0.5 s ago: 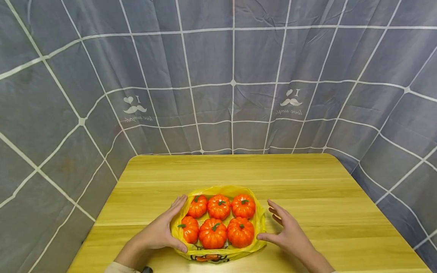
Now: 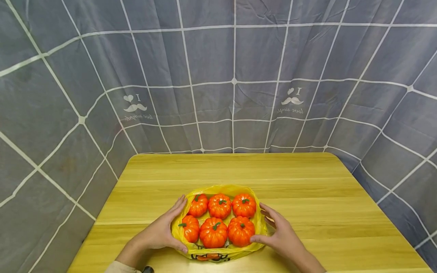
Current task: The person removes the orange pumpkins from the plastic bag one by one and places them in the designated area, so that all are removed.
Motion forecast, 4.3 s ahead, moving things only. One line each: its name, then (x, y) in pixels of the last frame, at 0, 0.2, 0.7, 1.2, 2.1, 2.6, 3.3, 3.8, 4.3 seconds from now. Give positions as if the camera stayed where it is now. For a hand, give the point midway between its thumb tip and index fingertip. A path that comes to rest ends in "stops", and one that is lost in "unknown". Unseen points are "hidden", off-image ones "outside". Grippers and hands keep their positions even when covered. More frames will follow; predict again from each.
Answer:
small orange pumpkin: (241, 231) (241, 231) (241, 231) (241, 231) (243, 226) (261, 210) (303, 199) (325, 202) (327, 201)
right hand: (253, 221) (250, 223) (242, 231) (239, 234) (243, 227) (261, 211) (302, 200) (325, 202) (329, 201)

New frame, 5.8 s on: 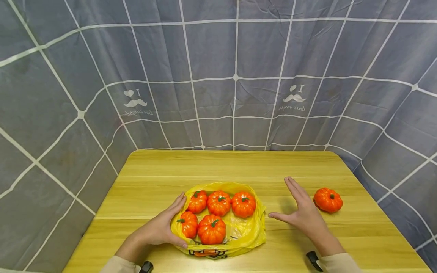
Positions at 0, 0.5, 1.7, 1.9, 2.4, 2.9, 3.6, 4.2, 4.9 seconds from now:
small orange pumpkin: (244, 204) (244, 204) (244, 204) (243, 204) (244, 202) (248, 195) (275, 193) (296, 197) (302, 200)
right hand: (276, 197) (256, 203) (242, 204) (241, 204) (241, 202) (247, 196) (273, 192) (295, 197) (301, 200)

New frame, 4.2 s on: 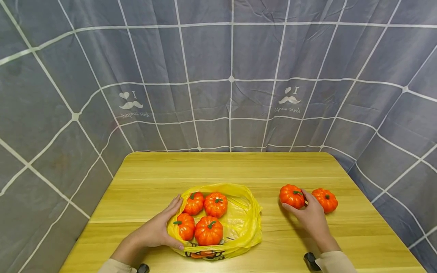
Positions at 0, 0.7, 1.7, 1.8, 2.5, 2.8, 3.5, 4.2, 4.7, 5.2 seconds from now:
small orange pumpkin: (208, 231) (208, 231) (208, 231) (208, 231) (208, 231) (208, 231) (208, 231) (206, 229) (215, 219) (239, 200)
right hand: (291, 198) (297, 201) (288, 195) (284, 195) (247, 207) (228, 215) (208, 228) (202, 230) (213, 217) (238, 201)

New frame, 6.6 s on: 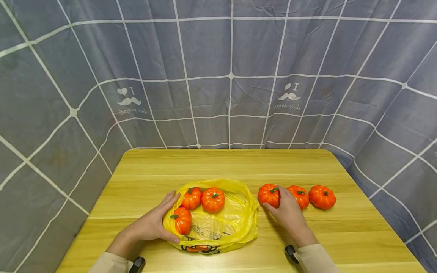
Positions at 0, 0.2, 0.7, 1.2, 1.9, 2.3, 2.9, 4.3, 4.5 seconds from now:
small orange pumpkin: (213, 200) (213, 200) (213, 200) (213, 200) (213, 200) (213, 200) (213, 201) (276, 205) (294, 209)
right hand: (270, 195) (271, 193) (264, 187) (245, 191) (223, 197) (216, 200) (213, 201) (275, 205) (294, 211)

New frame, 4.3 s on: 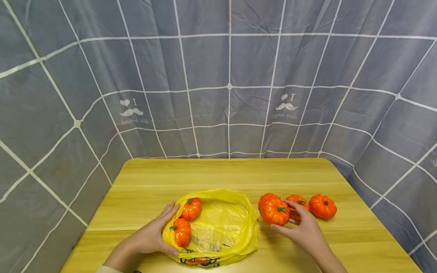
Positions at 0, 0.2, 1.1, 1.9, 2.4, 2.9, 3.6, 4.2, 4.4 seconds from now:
small orange pumpkin: (276, 212) (294, 217) (326, 231) stops
right hand: (275, 213) (294, 219) (328, 232) (327, 223) (285, 206) (240, 206) (197, 223) (181, 230) (180, 233)

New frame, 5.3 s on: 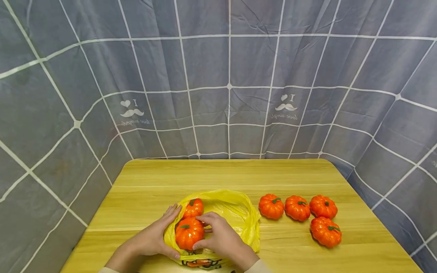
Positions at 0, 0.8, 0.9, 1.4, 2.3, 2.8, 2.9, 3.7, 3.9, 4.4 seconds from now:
small orange pumpkin: (190, 234) (243, 221) (256, 222) (292, 230) (296, 229) stops
right hand: (191, 233) (246, 223) (259, 225) (297, 234) (301, 231) (287, 214) (282, 213) (226, 210) (217, 212) (199, 215)

